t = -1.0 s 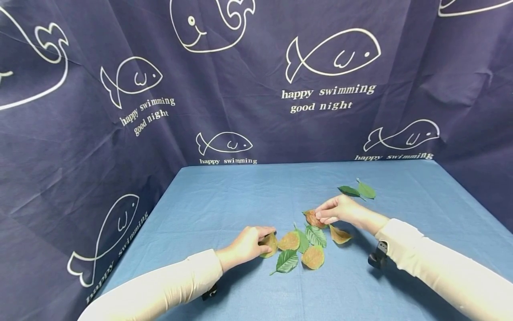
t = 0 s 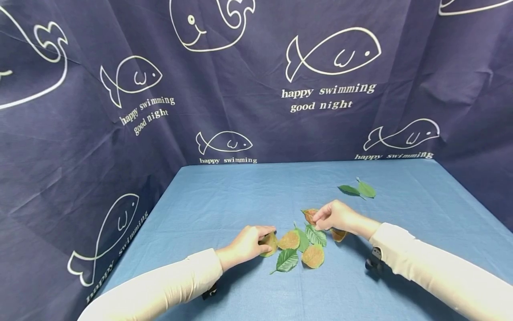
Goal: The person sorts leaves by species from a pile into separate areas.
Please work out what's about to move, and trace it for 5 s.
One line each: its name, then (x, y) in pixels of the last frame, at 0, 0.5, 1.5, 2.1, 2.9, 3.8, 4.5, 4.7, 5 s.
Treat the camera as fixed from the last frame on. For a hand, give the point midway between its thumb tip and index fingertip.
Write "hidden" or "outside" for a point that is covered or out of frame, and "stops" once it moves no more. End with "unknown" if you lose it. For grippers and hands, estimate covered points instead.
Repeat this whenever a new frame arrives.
glossy dark green veined leaf: (316, 236) (316, 236) (314, 226) (315, 216) (322, 206) (340, 203) (357, 203) (363, 202) (370, 201)
right hand: (320, 226) (319, 229) (319, 220) (320, 210) (328, 200) (344, 196) (361, 197) (368, 197) (376, 194)

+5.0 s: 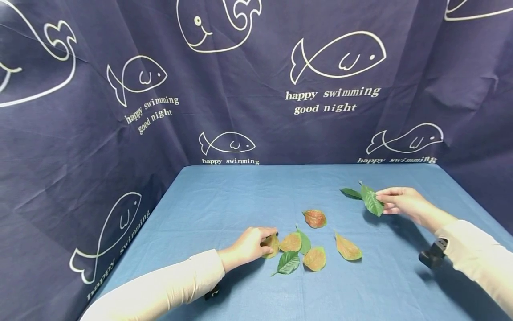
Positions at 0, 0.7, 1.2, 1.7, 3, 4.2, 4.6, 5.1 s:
glossy dark green veined leaf: (374, 204) (380, 205) (384, 204) (389, 204) stops
right hand: (380, 197) (385, 197) (391, 197) (394, 197) (398, 202) (404, 197) (401, 198) (391, 197)

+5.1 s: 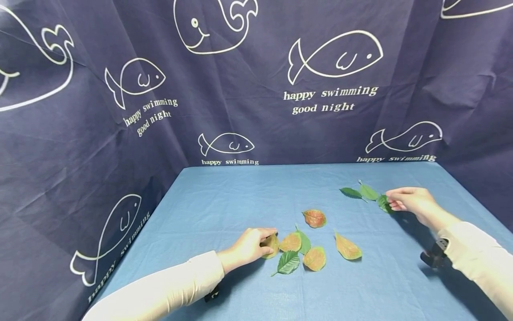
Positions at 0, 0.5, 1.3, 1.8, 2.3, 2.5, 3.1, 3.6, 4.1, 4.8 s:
right hand: (390, 195) (377, 195) (362, 198) (354, 199) (349, 200) (347, 200) (341, 205) (336, 206) (330, 211) (316, 220)

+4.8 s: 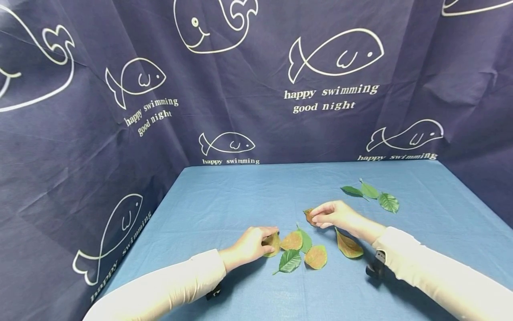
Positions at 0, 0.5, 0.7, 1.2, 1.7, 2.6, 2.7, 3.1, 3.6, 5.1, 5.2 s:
right hand: (317, 219) (312, 224) (310, 228) (307, 234) (307, 238) (308, 240) (307, 239) (307, 240) (309, 242) (311, 238) (311, 238)

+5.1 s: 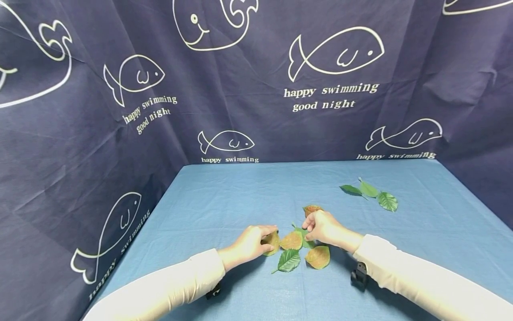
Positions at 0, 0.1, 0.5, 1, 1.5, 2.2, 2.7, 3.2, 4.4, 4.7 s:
matte light green leaf: (306, 239) (306, 239) (307, 239) (306, 237) (305, 230) (308, 214) (319, 209) (340, 206) (366, 202) (370, 203)
right hand: (310, 237) (310, 237) (310, 237) (311, 235) (312, 228) (317, 211) (329, 205) (349, 203) (375, 201) (381, 202)

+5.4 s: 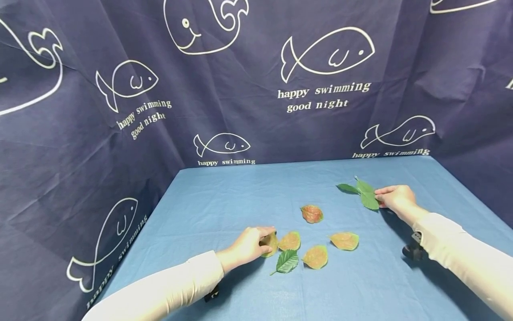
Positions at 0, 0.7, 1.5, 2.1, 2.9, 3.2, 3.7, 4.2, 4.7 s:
right hand: (381, 197) (386, 188) (373, 191) (354, 198) (320, 218) (309, 225) (301, 232) (295, 240) (293, 252)

